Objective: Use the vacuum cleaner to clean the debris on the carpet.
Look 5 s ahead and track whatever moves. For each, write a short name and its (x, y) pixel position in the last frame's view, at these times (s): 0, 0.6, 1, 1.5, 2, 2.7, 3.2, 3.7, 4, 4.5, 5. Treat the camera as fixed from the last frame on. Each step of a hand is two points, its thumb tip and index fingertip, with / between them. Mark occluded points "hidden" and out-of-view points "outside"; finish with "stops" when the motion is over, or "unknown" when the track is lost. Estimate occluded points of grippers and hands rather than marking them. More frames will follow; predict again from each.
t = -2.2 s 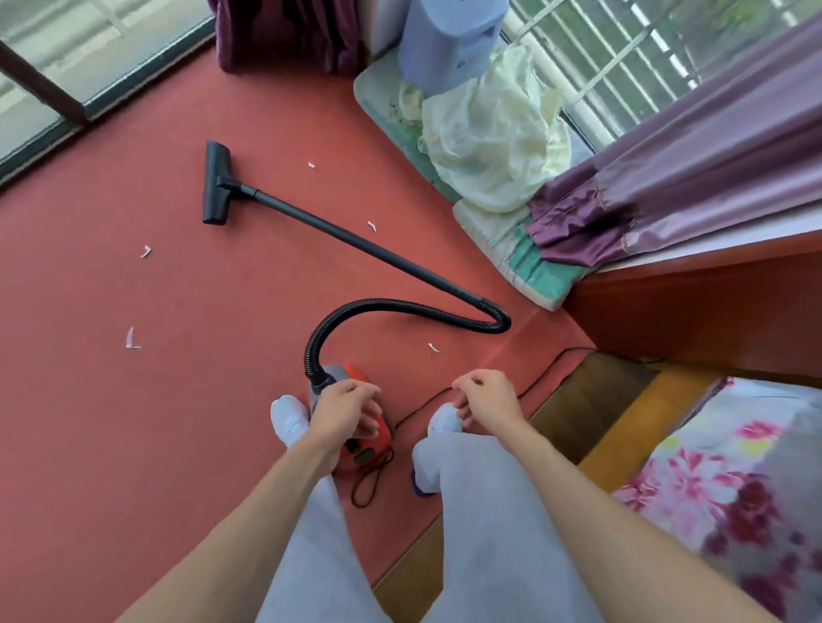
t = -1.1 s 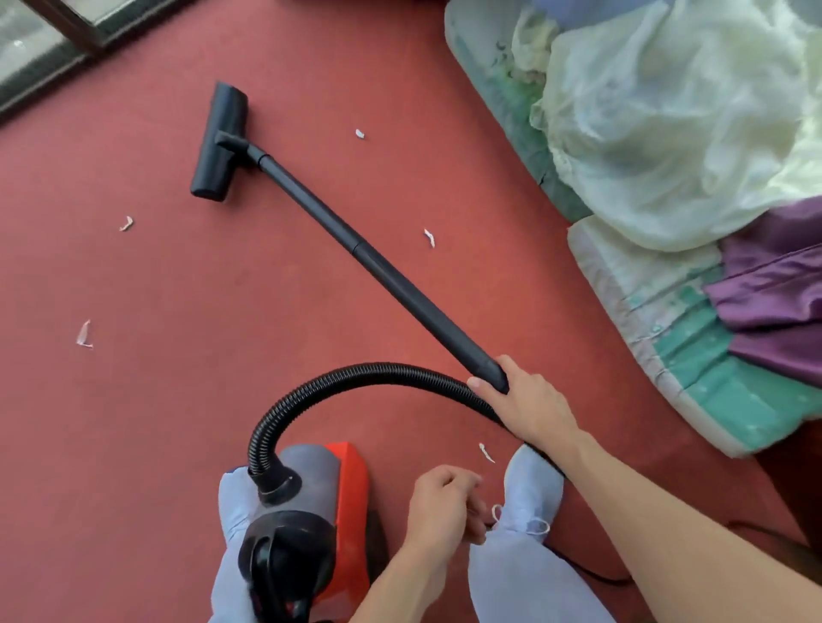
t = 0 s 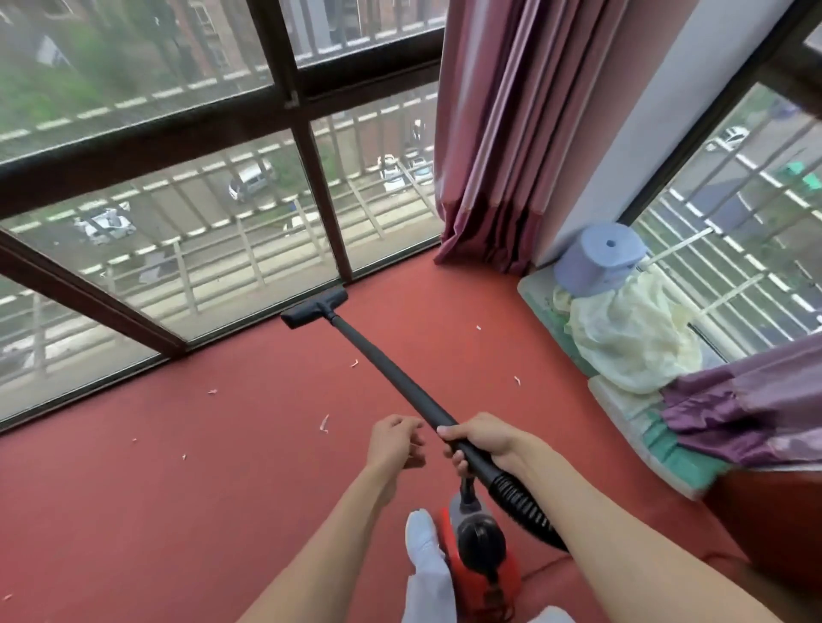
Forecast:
black vacuum wand with hose and floor nozzle: (405, 385) (457, 402) (460, 412) (473, 413) (484, 409) (488, 384) (489, 381) (476, 361) (485, 381) (465, 359) hidden
left hand: (414, 429)/(424, 430) (387, 523)/(393, 531) (446, 430)/(454, 437) (402, 429)/(405, 434) (449, 411)/(456, 419) (423, 383)/(428, 387) (431, 403)/(436, 407) (433, 387)/(439, 393) (435, 398)/(440, 403) (441, 386)/(442, 394) unknown
right hand: (438, 438)/(443, 442) (458, 498)/(453, 510) (452, 446)/(452, 458) (451, 455)/(444, 467) (474, 476)/(469, 490) (467, 416)/(455, 424) (485, 423)/(479, 436) (466, 400)/(461, 417) (478, 432)/(469, 454) (451, 388)/(436, 399) unknown

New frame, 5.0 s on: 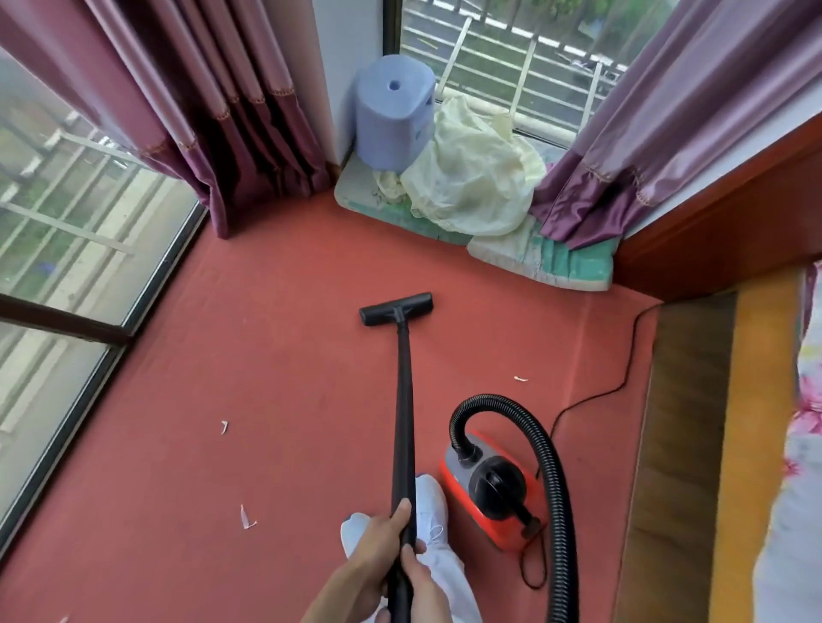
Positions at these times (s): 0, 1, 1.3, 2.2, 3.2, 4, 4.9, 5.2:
black vacuum wand with hose and floor nozzle: hidden hidden hidden hidden hidden hidden (559, 610) (548, 540)

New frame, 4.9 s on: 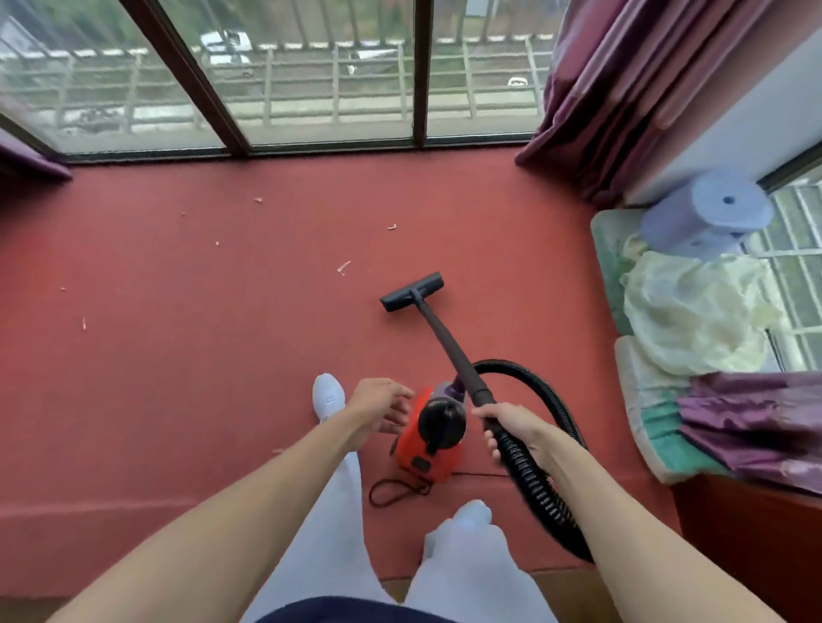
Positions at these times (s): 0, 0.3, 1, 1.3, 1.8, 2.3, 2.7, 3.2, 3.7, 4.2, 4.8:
black vacuum wand with hose and floor nozzle: (455, 353) (480, 351) (415, 209) (473, 224) (467, 223) (481, 230) (505, 254) (406, 260) (431, 287) (448, 264) (459, 221)
left hand: (411, 397)/(413, 398) (429, 390)/(437, 392) (398, 280)/(407, 279) (443, 290)/(456, 285) (422, 270)/(433, 265) (431, 301)/(440, 296) (503, 260)/(509, 260) (429, 312)/(434, 299) (441, 360)/(449, 345) (488, 311)/(493, 299) (477, 251)/(479, 238)
right hand: (472, 417)/(484, 425) (510, 415)/(520, 426) (432, 242)/(435, 251) (520, 254)/(535, 260) (510, 236)/(528, 242) (518, 257)/(534, 262) (557, 274)/(577, 280) (429, 269)/(440, 270) (465, 303)/(482, 306) (497, 274)/(517, 276) (505, 243)/(526, 244)

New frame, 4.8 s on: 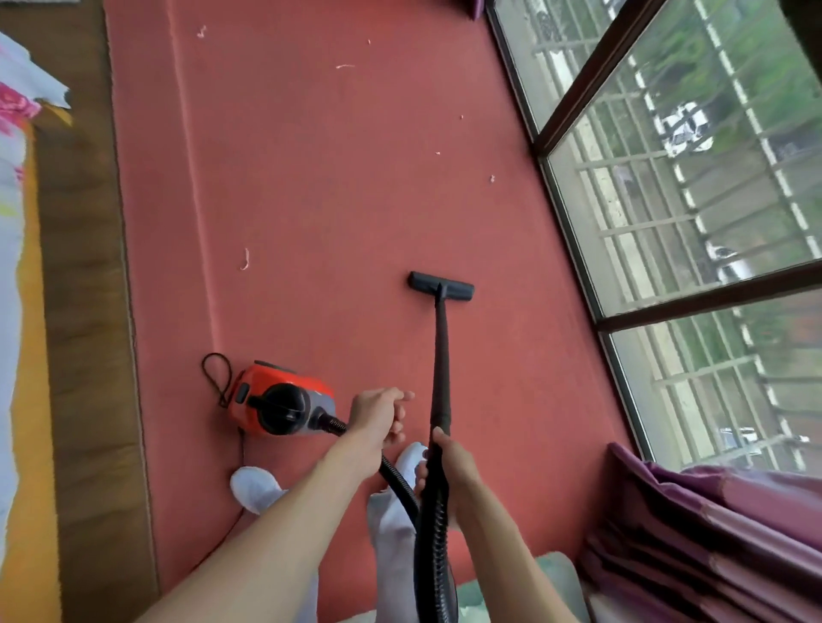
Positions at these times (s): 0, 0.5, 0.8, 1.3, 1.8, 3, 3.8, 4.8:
black vacuum wand with hose and floor nozzle: (442, 372) (464, 318) (462, 358) (478, 337) (385, 368) (152, 321) (260, 320) (217, 331)
left hand: (400, 399)/(415, 399) (414, 373)/(427, 372) (422, 370)/(436, 375) (388, 384)/(403, 384) (297, 435)/(312, 433) (61, 475)/(73, 462) (164, 356)/(175, 349) (200, 431)/(199, 432)
right hand: (426, 434)/(425, 460) (445, 350)/(441, 367) (436, 402)/(431, 424) (464, 385)/(466, 406) (400, 420)/(408, 446) (174, 350)/(183, 362) (309, 361)/(324, 371) (255, 366)/(264, 371)

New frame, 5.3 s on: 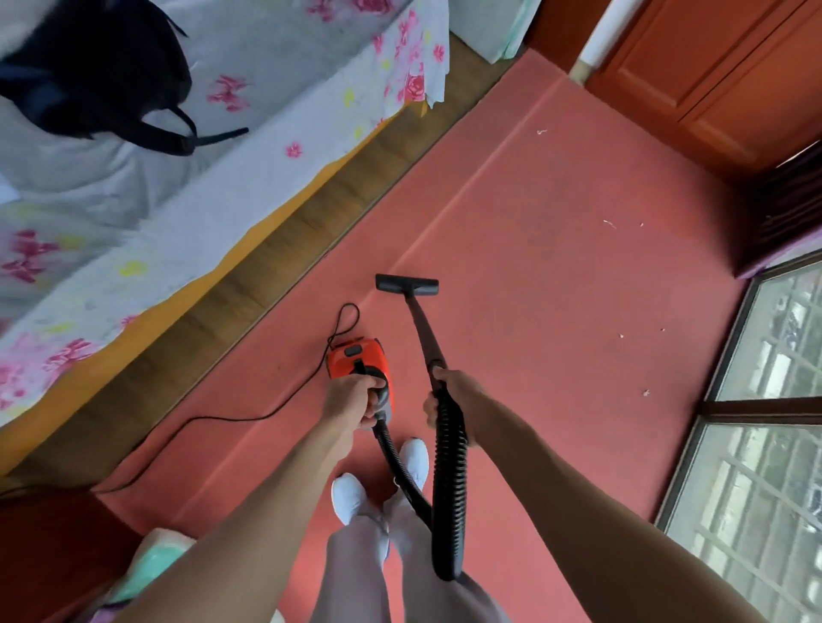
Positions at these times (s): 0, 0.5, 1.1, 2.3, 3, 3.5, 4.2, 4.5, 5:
black vacuum wand with hose and floor nozzle: (428, 340) (409, 294) (435, 230) (398, 256) (487, 383) (590, 403) (693, 395) (688, 457) (760, 468)
red and grey vacuum canister: (361, 374) (361, 374) (361, 374) (361, 374) (361, 374) (361, 374) (361, 374) (361, 374) (611, 408)
left hand: (380, 385)/(384, 386) (349, 343)/(359, 341) (382, 281)/(391, 278) (299, 297)/(316, 293) (460, 349)/(471, 360) (537, 388)/(548, 398) (658, 420)/(671, 434) (719, 431)/(729, 444) (742, 433)/(752, 446)
right hand: (433, 377)/(436, 396) (388, 327)/(385, 333) (421, 265)/(419, 270) (386, 286)/(385, 296) (471, 421)/(469, 435) (563, 427)/(563, 440) (666, 412)/(666, 422) (660, 493)/(660, 510) (725, 482)/(730, 493)

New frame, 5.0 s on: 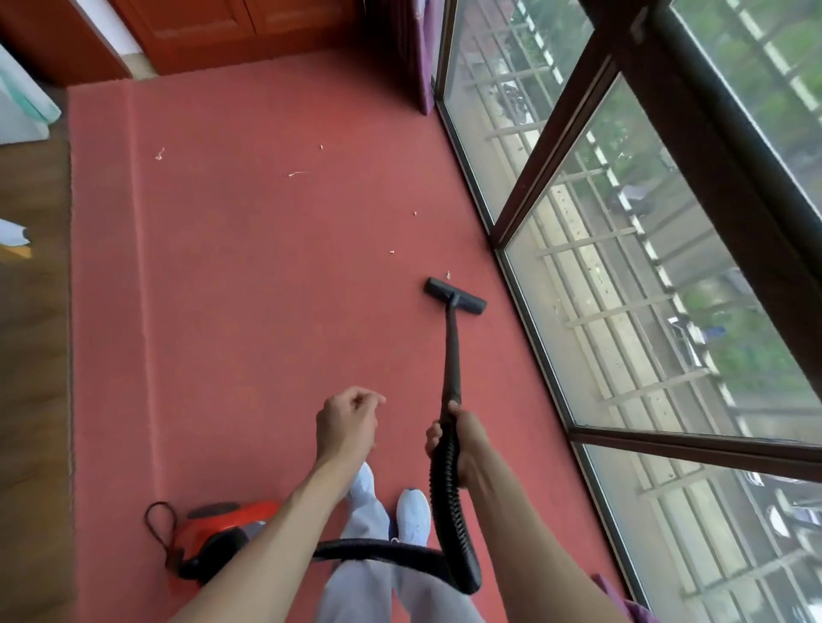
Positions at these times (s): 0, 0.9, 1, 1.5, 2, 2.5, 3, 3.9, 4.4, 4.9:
black vacuum wand with hose and floor nozzle: (452, 366) (427, 387) (425, 371) (461, 284) (482, 236) (481, 274) (439, 352) (407, 229) (388, 210) (405, 184)
red and grey vacuum canister: (221, 542) (193, 487) (193, 487) (230, 451) (317, 402) (306, 450) (251, 515) stops
left hand: (368, 402)/(386, 404) (414, 366)/(427, 373) (420, 367)/(432, 373) (395, 322)/(410, 327) (461, 271)/(476, 271) (455, 277)/(472, 276) (443, 369)/(454, 374) (381, 283)/(394, 280) (369, 227)/(381, 225) (358, 211)/(372, 209)
right hand: (442, 407)/(443, 424) (428, 452)/(425, 481) (426, 436)/(422, 464) (462, 318)/(465, 336) (472, 270)/(475, 290) (474, 306)/(478, 328) (454, 400)/(464, 405) (400, 265)/(403, 270) (384, 259)/(386, 259) (401, 222)/(405, 224)

